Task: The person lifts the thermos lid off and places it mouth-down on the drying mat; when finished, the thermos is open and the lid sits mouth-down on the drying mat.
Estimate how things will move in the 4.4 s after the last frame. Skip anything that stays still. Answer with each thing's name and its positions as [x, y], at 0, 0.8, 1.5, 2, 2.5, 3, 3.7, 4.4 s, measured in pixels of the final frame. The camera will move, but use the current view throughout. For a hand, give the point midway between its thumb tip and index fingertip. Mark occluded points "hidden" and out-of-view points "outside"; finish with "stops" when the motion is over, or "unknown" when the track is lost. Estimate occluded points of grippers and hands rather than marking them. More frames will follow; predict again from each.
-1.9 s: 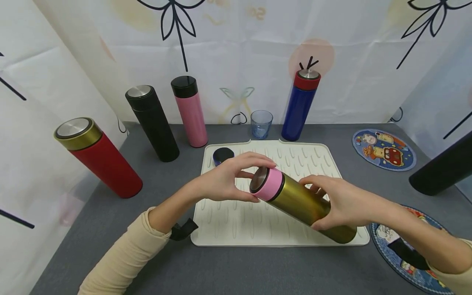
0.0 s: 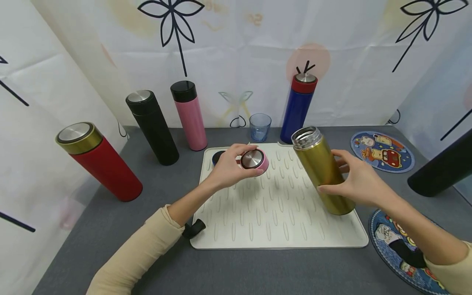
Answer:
gold thermos body: [322, 170] [336, 154] [353, 141] [367, 140] [387, 149] [399, 154] [410, 160] [412, 160]
right hand: [324, 171] [339, 152] [355, 140] [368, 142] [389, 151] [400, 156] [411, 163] [414, 170]

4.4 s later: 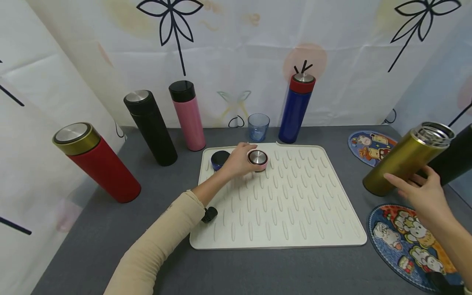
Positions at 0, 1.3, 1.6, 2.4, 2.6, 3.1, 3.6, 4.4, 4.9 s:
blue thermos body: [294, 116] [294, 116] [294, 116] [294, 116] [294, 116] [294, 116] [294, 116] [299, 116] [299, 131]
red lid with steel top: [302, 83] [302, 83] [302, 83] [302, 83] [302, 83] [302, 83] [302, 83] [304, 84] [290, 104]
left hand: [259, 156] [238, 140] [241, 149] [250, 163] [256, 168] [258, 171] [257, 171] [256, 170] [255, 166]
right hand: [410, 168] [347, 177] [337, 163] [315, 124] [312, 115] [304, 99] [299, 97] [302, 98] [296, 117]

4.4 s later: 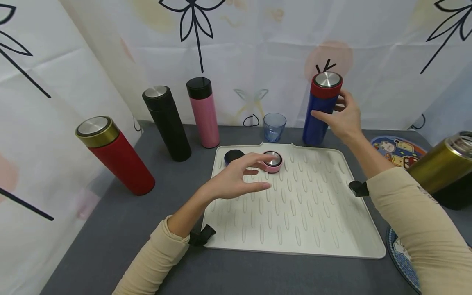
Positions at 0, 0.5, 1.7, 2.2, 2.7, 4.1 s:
blue thermos body: [319, 118] [318, 134] [302, 174] [301, 175] [308, 181] [320, 185]
red lid with steel top: [326, 84] [310, 105] [276, 171] [274, 171] [275, 170] [287, 174]
left hand: [271, 173] [270, 168] [283, 169] [282, 172] [281, 170] [288, 175]
right hand: [323, 99] [315, 120] [295, 176] [292, 177] [308, 183] [320, 186]

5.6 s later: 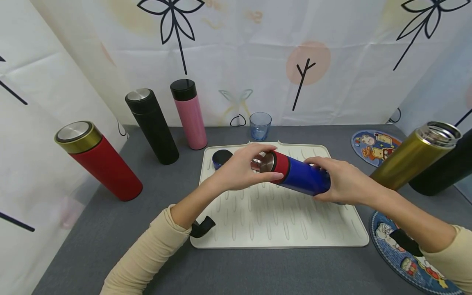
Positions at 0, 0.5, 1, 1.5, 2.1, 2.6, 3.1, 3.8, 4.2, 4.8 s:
blue thermos body: [307, 178] [309, 181] [310, 182] [309, 181] [309, 171] [316, 157] [328, 145] [338, 137] [338, 125] [330, 111]
red lid with steel top: [274, 166] [276, 171] [275, 170] [275, 169] [274, 162] [269, 155] [277, 163] [292, 163] [295, 162] [296, 162]
left hand: [278, 164] [277, 174] [277, 171] [277, 171] [275, 159] [271, 153] [283, 162] [296, 162] stops
right hand: [308, 181] [310, 184] [310, 184] [310, 183] [312, 176] [323, 163] [331, 145] [341, 137] [340, 124] [331, 110]

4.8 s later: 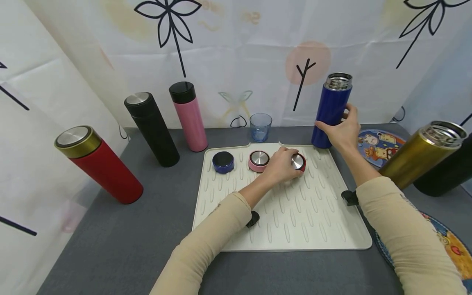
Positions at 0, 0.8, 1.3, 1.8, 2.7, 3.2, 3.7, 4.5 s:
blue thermos body: [331, 111] [315, 111] stops
left hand: [301, 162] [299, 158] [300, 156] [299, 157] [282, 142] [227, 136] [168, 135] [97, 152]
right hand: [332, 110] [315, 111] [315, 112] [316, 112] [318, 126] [310, 137] [305, 144] [296, 153]

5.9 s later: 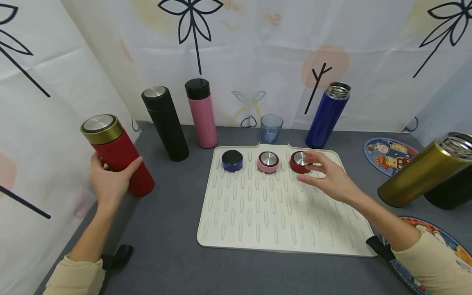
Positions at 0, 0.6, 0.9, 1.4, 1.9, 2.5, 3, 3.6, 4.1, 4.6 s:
red thermos body: [125, 162] [152, 158] [176, 158] [213, 164] [228, 164] [235, 163] [235, 167] stops
gold lid with steel top: [102, 129] [163, 131] [199, 139] [253, 154] [276, 166] [286, 170] [284, 175] stops
left hand: [120, 151] [155, 151] [181, 155] [224, 162] [242, 164] [241, 164] [240, 170] stops
right hand: [302, 164] [298, 163] [293, 163] [279, 161] [282, 163] [286, 171] [285, 179] [287, 170] stops

